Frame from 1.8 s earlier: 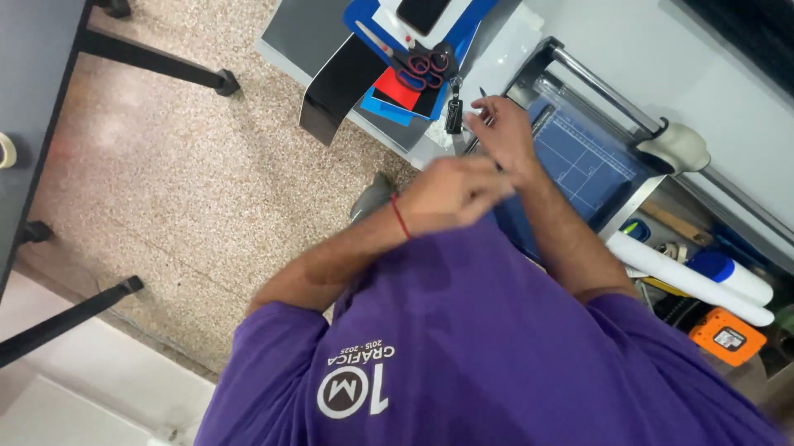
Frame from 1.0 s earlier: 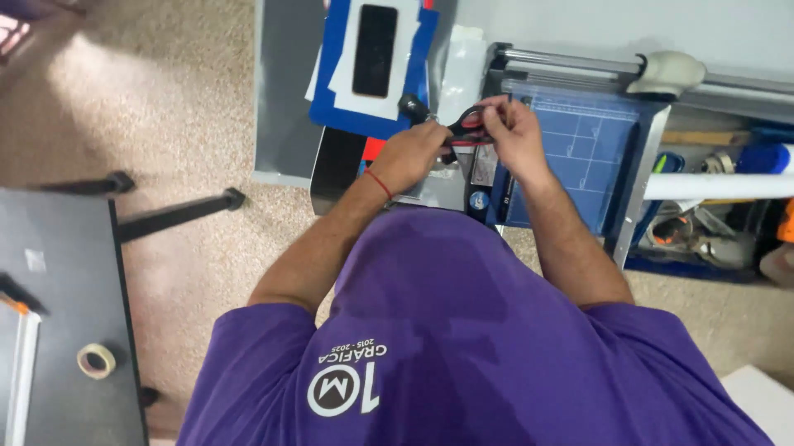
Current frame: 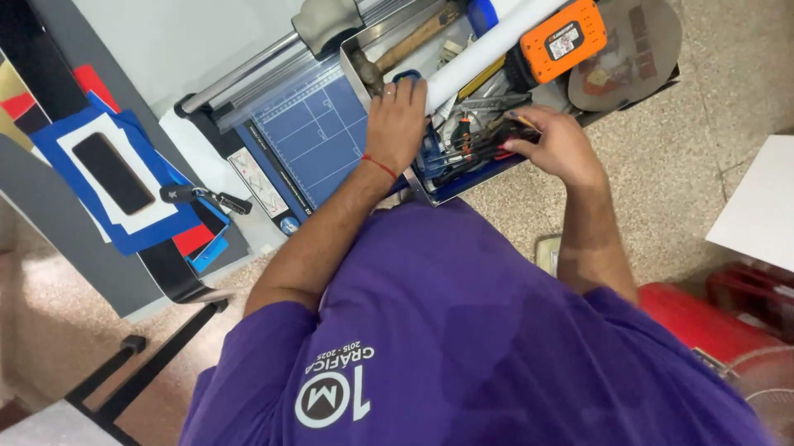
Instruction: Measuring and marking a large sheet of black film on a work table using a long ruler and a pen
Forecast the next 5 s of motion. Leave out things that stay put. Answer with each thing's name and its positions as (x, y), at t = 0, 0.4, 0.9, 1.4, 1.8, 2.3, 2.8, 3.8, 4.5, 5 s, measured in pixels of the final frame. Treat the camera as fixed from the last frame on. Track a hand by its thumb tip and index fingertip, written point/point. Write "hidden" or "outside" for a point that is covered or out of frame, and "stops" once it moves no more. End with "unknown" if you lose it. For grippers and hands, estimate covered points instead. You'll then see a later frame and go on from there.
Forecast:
red and black scissors: (494, 141) (475, 158) (475, 158) (475, 158) (475, 158) (475, 158) (475, 158) (475, 158) (475, 158) hidden
pencil: (526, 123) (531, 109) (510, 83) (482, 101) (472, 105) (455, 114) (459, 94) (371, 143) (275, 211) (209, 185)
white paper roll: (494, 43) (455, 46) (467, 57) (477, 69) (477, 66) (454, 57) (435, 67) (401, 92) stops
left hand: (423, 119)/(421, 87) (433, 116)/(421, 83) (440, 130)/(435, 101) (442, 140)/(442, 125) (441, 139)/(440, 126) (434, 144)/(420, 110) (457, 165)/(418, 122) (377, 201)/(357, 181) (301, 312)/(284, 297) (253, 393)/(241, 382)
right hand: (504, 142)/(506, 115) (501, 113)/(504, 101) (466, 95)/(477, 74) (469, 97)/(470, 82) (479, 96)/(464, 85) (439, 125)/(444, 79) (431, 118)/(447, 73) (362, 140)/(359, 124) (261, 208)/(260, 197) (220, 188)/(209, 180)

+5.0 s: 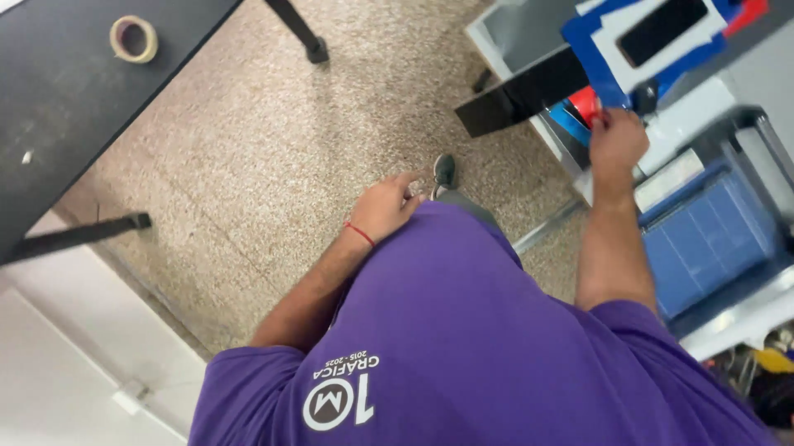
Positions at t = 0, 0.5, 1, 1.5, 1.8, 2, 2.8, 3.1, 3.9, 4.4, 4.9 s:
pencil: (599, 111) hidden hidden hidden hidden hidden hidden hidden hidden (572, 122) (572, 122)
roll of masking tape: (134, 38) (134, 38) (134, 38) (129, 62) (90, 76) (62, 74) (49, 83) stops
long metal ruler: hidden hidden outside outside outside outside outside outside outside (301, 26) (471, 44)
left hand: (422, 200)/(417, 177) (304, 147)/(292, 132) (198, 189)/(190, 186) (85, 176)/(77, 173) (83, 155)/(76, 149) (89, 157)/(92, 155) (41, 249)/(40, 244) (38, 236)/(42, 234) (42, 174)/(43, 171) (134, 114)/(137, 114) (267, 48)/(257, 56)
right hand: (595, 122)/(608, 113) (377, 59)/(372, 49) (166, 69)/(151, 47) (145, 78)/(151, 67) (112, 94)/(124, 75) (102, 97)/(105, 83) outside (34, 2)/outside (209, 85)/(227, 87) (303, 143)/(331, 146) (406, 98)/(440, 120)

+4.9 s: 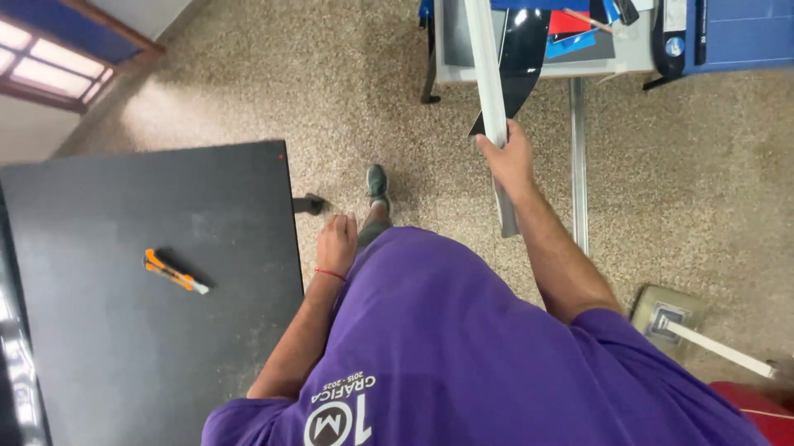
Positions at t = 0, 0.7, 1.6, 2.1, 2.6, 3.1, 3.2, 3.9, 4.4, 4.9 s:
roll of masking tape: (267, 388) (267, 388) (267, 388) (269, 381) (260, 380) (318, 228) (378, 190) (459, 28) (460, 14) (460, 14)
long metal ruler: (484, 56) outside (478, 37) stops
orange utility knife: (175, 273) (175, 273) (175, 273) (175, 273) (222, 257) (366, 202) (413, 169) (494, 42) (490, 35) (490, 35)
left hand: (352, 215)/(349, 227) (448, 44)/(464, 31) (329, 240)/(324, 246) (295, 355)/(257, 382) (292, 355)/(257, 367) (356, 240)/(305, 211) (402, 209)/(360, 169) (462, 72)/(451, 16) (435, 85)/(424, 36) (373, 210)/(356, 201)
right hand: (473, 134)/(502, 121) (468, 75)/(494, 67) (387, 153)/(381, 139) (232, 248)/(204, 257) (240, 242)/(223, 237) (370, 201)/(367, 184) (418, 180)/(418, 153) (486, 63)/(503, 40) (502, 71)/(511, 49) (420, 136)/(415, 124)

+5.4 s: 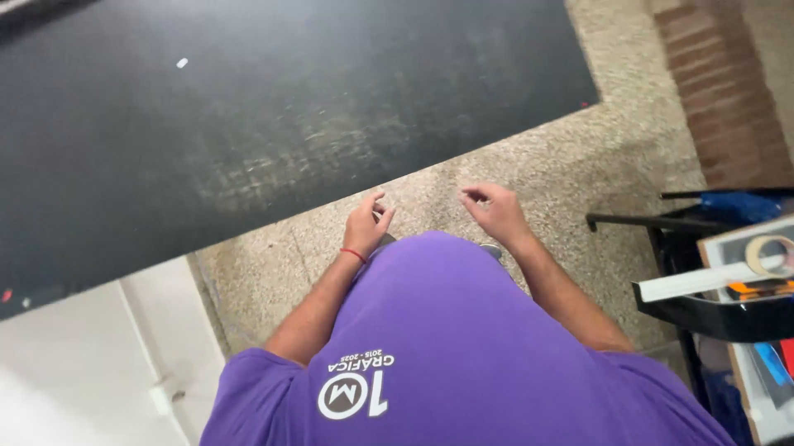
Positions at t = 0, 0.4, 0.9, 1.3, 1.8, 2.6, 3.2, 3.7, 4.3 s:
left hand: (392, 215)/(383, 197) (270, 208)/(257, 197) (161, 104)/(156, 103) outside outside outside outside outside outside
right hand: (462, 202)/(461, 193) (364, 165)/(361, 149) outside outside outside outside outside outside outside

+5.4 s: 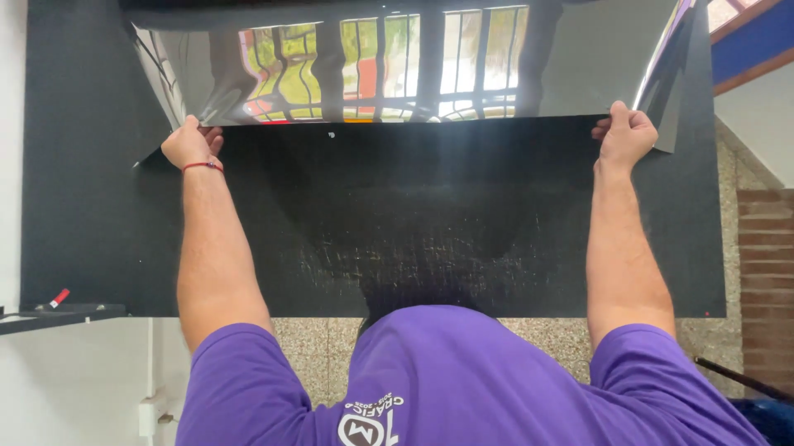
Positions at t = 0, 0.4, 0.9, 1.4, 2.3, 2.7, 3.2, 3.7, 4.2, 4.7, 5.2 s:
large glossy black film sheet: (407, 64) (399, 85) (382, 119) (378, 166) (379, 206) (371, 200) (373, 203) (386, 204) (383, 206) (394, 248) (329, 243)
left hand: (193, 120)/(202, 120) (178, 133)/(187, 132) (151, 164)/(164, 166) (157, 220)/(169, 224) (219, 282)/(226, 289) (239, 290)/(242, 295) (238, 296)/(241, 303) (279, 286)/(235, 286) (280, 290)/(237, 288) (272, 327)/(242, 327) (225, 314)/(203, 310)
right hand: (617, 104)/(610, 119) (616, 130)/(614, 148) (602, 175)/(598, 195) (598, 233)/(591, 249) (566, 282)/(562, 290) (565, 290)/(559, 299) (581, 303)/(580, 310) (567, 290)/(609, 289) (571, 296)/(613, 295) (530, 314)/(550, 303) (384, 279)/(396, 257)

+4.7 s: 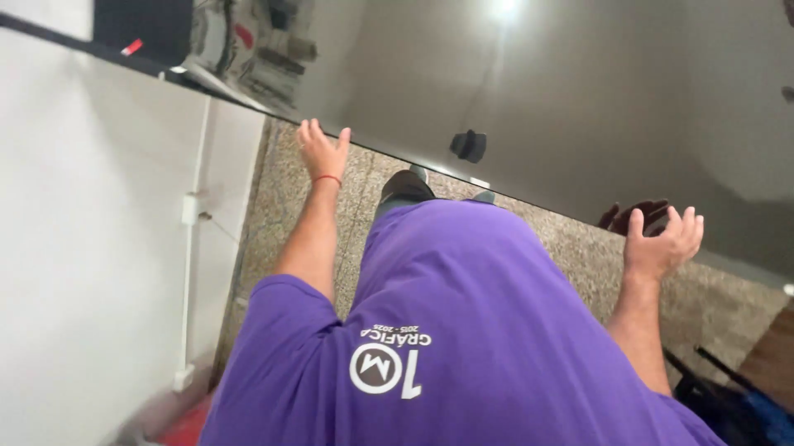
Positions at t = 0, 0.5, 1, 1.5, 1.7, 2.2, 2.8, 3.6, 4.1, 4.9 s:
large glossy black film sheet: (521, 81) (442, 48) (421, 43) (432, 47) (433, 49) (435, 53) (453, 56) (468, 32) (523, 48) (660, 76)
left hand: (347, 133)/(314, 122) (297, 102)/(273, 89) (292, 95)/(255, 76) (303, 107)/(261, 86) (305, 108)/(265, 85) (298, 114)/(259, 94) (338, 123)/(321, 86) (405, 150)/(417, 116) (506, 201)/(526, 170) (680, 287)/(717, 271)
right hand: (641, 209)/(675, 205) (494, 118)/(520, 94) (510, 104)/(556, 83) (517, 100)/(568, 81) (520, 98)/(571, 78) (522, 109)/(569, 90) (478, 150)/(511, 129) (476, 252)/(487, 246) (583, 275)/(595, 271) (706, 339)/(714, 332)

